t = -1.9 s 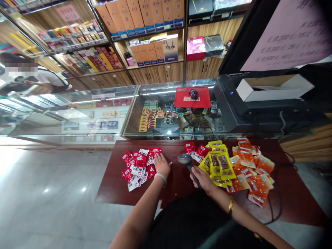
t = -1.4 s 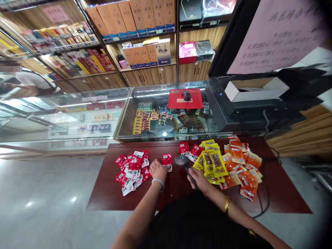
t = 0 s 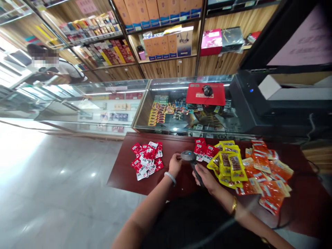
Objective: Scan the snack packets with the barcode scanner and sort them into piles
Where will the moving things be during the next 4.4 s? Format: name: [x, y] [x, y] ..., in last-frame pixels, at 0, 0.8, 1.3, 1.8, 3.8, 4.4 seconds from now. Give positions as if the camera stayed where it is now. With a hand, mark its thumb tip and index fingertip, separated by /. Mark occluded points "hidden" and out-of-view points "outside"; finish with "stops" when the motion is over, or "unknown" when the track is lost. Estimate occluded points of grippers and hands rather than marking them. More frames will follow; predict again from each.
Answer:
black handheld barcode scanner: [192, 160] [168, 164] [193, 162] [203, 161] [208, 165] [173, 168]
red and white snack packet: hidden [150, 157] [186, 162] [186, 156] hidden hidden
red and white snack packet: hidden hidden hidden hidden [198, 156] [191, 164]
left hand: [183, 160]/[182, 156] [152, 159]/[149, 157] [186, 161]/[185, 159] [185, 157]/[186, 154] [199, 156]/[199, 151] [151, 159]/[144, 155]
right hand: [195, 165]/[194, 170] [171, 167]/[172, 171] [197, 166]/[194, 168] [206, 166]/[205, 172] [212, 171]/[211, 178] [176, 171]/[174, 168]

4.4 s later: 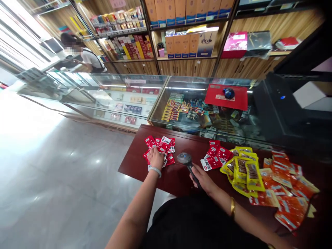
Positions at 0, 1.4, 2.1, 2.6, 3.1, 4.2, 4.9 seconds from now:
black handheld barcode scanner: [188, 164] [220, 166] [193, 166] [201, 165] [222, 167] [200, 163] [198, 159]
red and white snack packet: [156, 150] hidden [205, 161] hidden hidden hidden hidden
red and white snack packet: hidden hidden [155, 151] [169, 146] [205, 161] hidden hidden
red and white snack packet: hidden hidden hidden hidden hidden [162, 148] [184, 155]
right hand: [192, 167]/[188, 164] [225, 171]/[223, 179] [197, 169]/[196, 172] [206, 170]/[203, 174] [227, 172]/[225, 179] [204, 167]/[204, 174] [202, 163]/[201, 169]

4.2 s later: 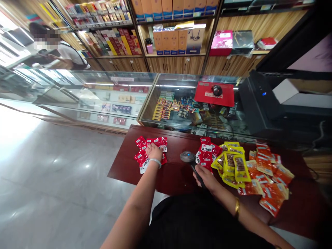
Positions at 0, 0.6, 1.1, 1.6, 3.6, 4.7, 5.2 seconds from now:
black handheld barcode scanner: [191, 162] [189, 158] [212, 168] [204, 165] [222, 171] [174, 168] [179, 168]
red and white snack packet: [154, 149] [177, 154] [199, 168] hidden hidden hidden hidden
red and white snack packet: hidden [162, 144] [162, 144] [162, 144] [208, 172] hidden hidden
red and white snack packet: hidden hidden hidden hidden hidden [139, 158] [146, 159]
left hand: [162, 146]/[154, 144] [177, 156]/[173, 153] [197, 168]/[197, 165] [179, 155]/[179, 152] [206, 172]/[205, 167] [144, 158]/[136, 159] [153, 161]/[149, 162]
right hand: [195, 166]/[196, 172] [193, 161]/[192, 167] [217, 172]/[215, 180] [208, 170]/[207, 176] [228, 177]/[224, 186] [177, 170]/[176, 172] [183, 172]/[181, 173]

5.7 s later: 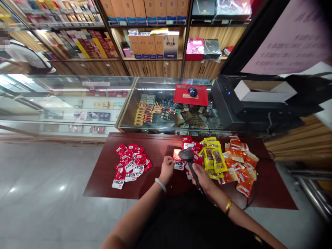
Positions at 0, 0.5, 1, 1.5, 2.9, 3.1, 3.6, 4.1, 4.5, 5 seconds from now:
black handheld barcode scanner: [189, 160] [192, 162] [167, 168] [171, 168] [174, 165] [166, 169] [176, 161] [196, 153] [193, 157] [156, 163]
red and white snack packet: [178, 159] [186, 162] hidden hidden hidden hidden hidden hidden hidden hidden
red and white snack packet: hidden hidden [132, 166] [145, 163] hidden hidden hidden hidden hidden hidden
red and white snack packet: hidden hidden hidden hidden hidden [146, 166] [163, 158] [185, 148] [187, 157] hidden
left hand: [176, 160]/[172, 160] [186, 161]/[186, 157] [142, 167]/[134, 164] [149, 166]/[145, 163] [153, 166]/[150, 159] [145, 172]/[141, 165] [163, 159]/[160, 157] [184, 153]/[182, 150] [186, 158]/[185, 156] [134, 163]/[126, 162]
right hand: [192, 164]/[192, 171] [195, 165]/[195, 173] [169, 170]/[172, 175] [174, 171]/[177, 178] [177, 169]/[178, 175] [169, 171]/[170, 176] [179, 164]/[180, 172] [199, 156]/[199, 165] [196, 159]/[196, 167] [159, 165]/[160, 170]

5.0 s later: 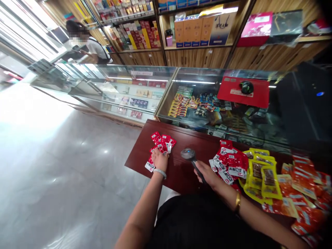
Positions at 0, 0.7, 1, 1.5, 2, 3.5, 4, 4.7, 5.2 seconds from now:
black handheld barcode scanner: [192, 159] [191, 161] [210, 162] [252, 178] [253, 175] [186, 157] [215, 160] [237, 167] [204, 162]
red and white snack packet: [161, 151] [177, 156] [199, 164] [231, 167] [235, 168] hidden hidden hidden hidden
red and white snack packet: hidden hidden [168, 144] [168, 144] [168, 144] [168, 142] [197, 142] [215, 161] hidden
left hand: [167, 152]/[160, 148] [174, 155]/[172, 159] [196, 161]/[194, 163] [226, 166]/[225, 168] [231, 165]/[230, 161] [167, 144]/[165, 144] [197, 143]/[196, 143] [216, 154]/[216, 152] [173, 161]/[168, 155]
right hand: [196, 162]/[194, 167] [195, 164]/[193, 168] [216, 167]/[211, 170] [259, 187]/[251, 194] [259, 183]/[251, 190] [189, 160]/[188, 164] [219, 165]/[216, 171] [242, 171]/[237, 179] [208, 166]/[206, 172]

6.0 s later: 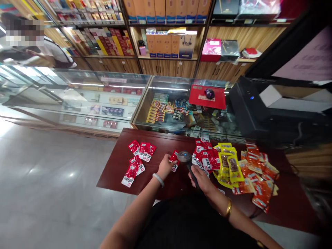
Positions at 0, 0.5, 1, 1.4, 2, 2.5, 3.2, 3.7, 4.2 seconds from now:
black handheld barcode scanner: [188, 162] [202, 160] [190, 159] [180, 164] [187, 164] [196, 159] [192, 160] [185, 166] [193, 164]
red and white snack packet: [174, 161] [194, 159] [187, 147] stops
red and white snack packet: [146, 151] [146, 151] [146, 151] [145, 151] [154, 147] [181, 154] hidden hidden hidden
red and white snack packet: [151, 150] [151, 150] [151, 150] [151, 150] [151, 150] [151, 150] [151, 150] [154, 154] [175, 155]
left hand: [175, 161]/[171, 159] [192, 153]/[191, 149] [160, 154]/[157, 151] [147, 153]/[141, 152] [154, 151]/[150, 149] [183, 155]/[182, 155] [168, 153]/[165, 149] [155, 158]/[149, 155] [178, 157]/[175, 159]
right hand: [191, 166]/[190, 172] [206, 164]/[204, 171] [193, 164]/[193, 171] [183, 168]/[181, 171] [190, 168]/[188, 171] [201, 163]/[198, 170] [195, 165]/[195, 173] [188, 170]/[188, 176] [197, 169]/[195, 175]

